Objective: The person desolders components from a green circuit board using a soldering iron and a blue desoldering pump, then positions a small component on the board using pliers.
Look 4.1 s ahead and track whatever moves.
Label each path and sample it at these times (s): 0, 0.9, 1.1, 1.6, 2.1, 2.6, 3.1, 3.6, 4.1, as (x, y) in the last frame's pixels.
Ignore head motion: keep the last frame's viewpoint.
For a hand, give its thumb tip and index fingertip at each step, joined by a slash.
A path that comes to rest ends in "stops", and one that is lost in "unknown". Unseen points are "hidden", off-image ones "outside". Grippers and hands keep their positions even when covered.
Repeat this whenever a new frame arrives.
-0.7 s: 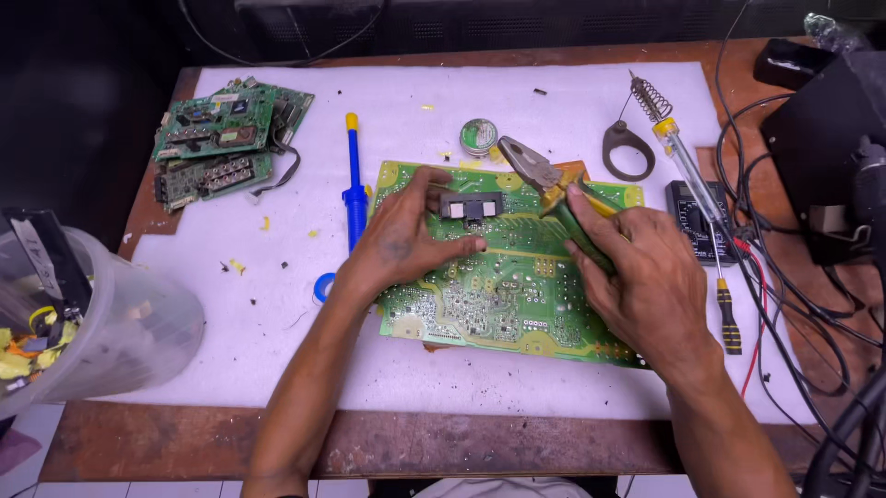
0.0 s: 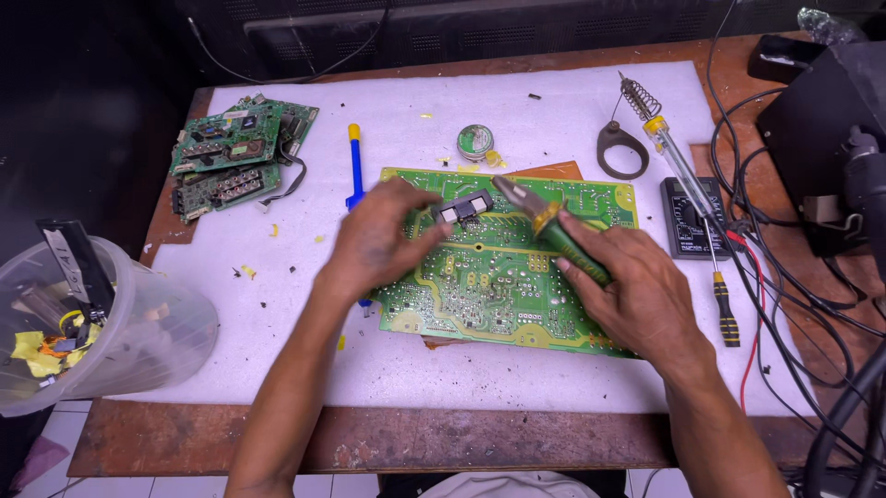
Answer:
pliers with green and yellow handles: (545, 220) (555, 249) (550, 258) (562, 237) (563, 227) stops
small black and white transformer: (464, 209) (489, 245) (489, 248) (489, 248) (488, 251) (483, 258) (472, 246) (512, 204) (537, 239)
left hand: (450, 229)/(441, 204) (473, 257)/(470, 245) (472, 257)/(469, 247) (471, 259)/(470, 245) (472, 264)/(473, 239) (461, 240)/(470, 231) (461, 269)/(465, 227) (478, 274)/(489, 235) (450, 233)/(460, 238)
right hand: (563, 268)/(563, 211) (580, 299)/(576, 252) (590, 313)/(564, 275) (606, 297)/(575, 251) (597, 288)/(580, 237) (554, 270)/(560, 234) (494, 251)/(488, 227) (534, 203)/(523, 167) (565, 230)/(546, 204)

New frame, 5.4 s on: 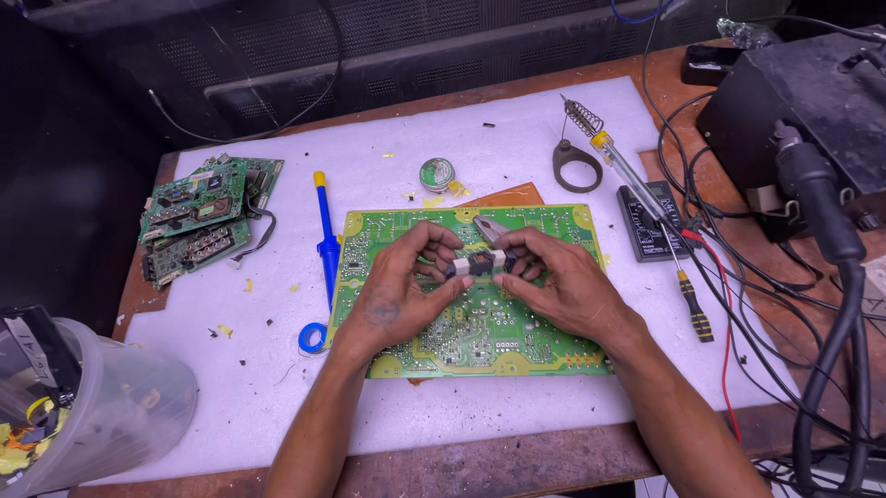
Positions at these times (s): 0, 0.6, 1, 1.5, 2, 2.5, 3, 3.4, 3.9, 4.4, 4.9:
pliers with green and yellow handles: (509, 243) (509, 243) (509, 243) (520, 244) (524, 249) (523, 271) (532, 258) (530, 257) (535, 249) (508, 235) (510, 237)
small black and white transformer: (480, 263) (473, 276) (479, 261) (472, 254) (473, 281) (472, 272) (477, 275) (477, 275) (477, 275) (466, 267) (468, 278)
left hand: (471, 282)/(458, 245) (487, 297)/(471, 267) (472, 283)/(471, 252) (452, 272)/(449, 257) (463, 298)/(456, 277) (472, 298)/(451, 280) (473, 306)/(439, 276) (489, 316)/(437, 251) (489, 318)/(442, 260) (448, 277)/(440, 272) (452, 283)/(452, 285)
right hand: (500, 280)/(496, 245) (481, 274)/(471, 253) (496, 248)/(490, 228) (499, 259)/(500, 217) (538, 286)/(539, 253) (540, 319)/(530, 278) (551, 305)/(542, 270) (551, 307)/(538, 268) (552, 300)/(544, 262) (520, 271)/(512, 236) (491, 280)/(480, 279)

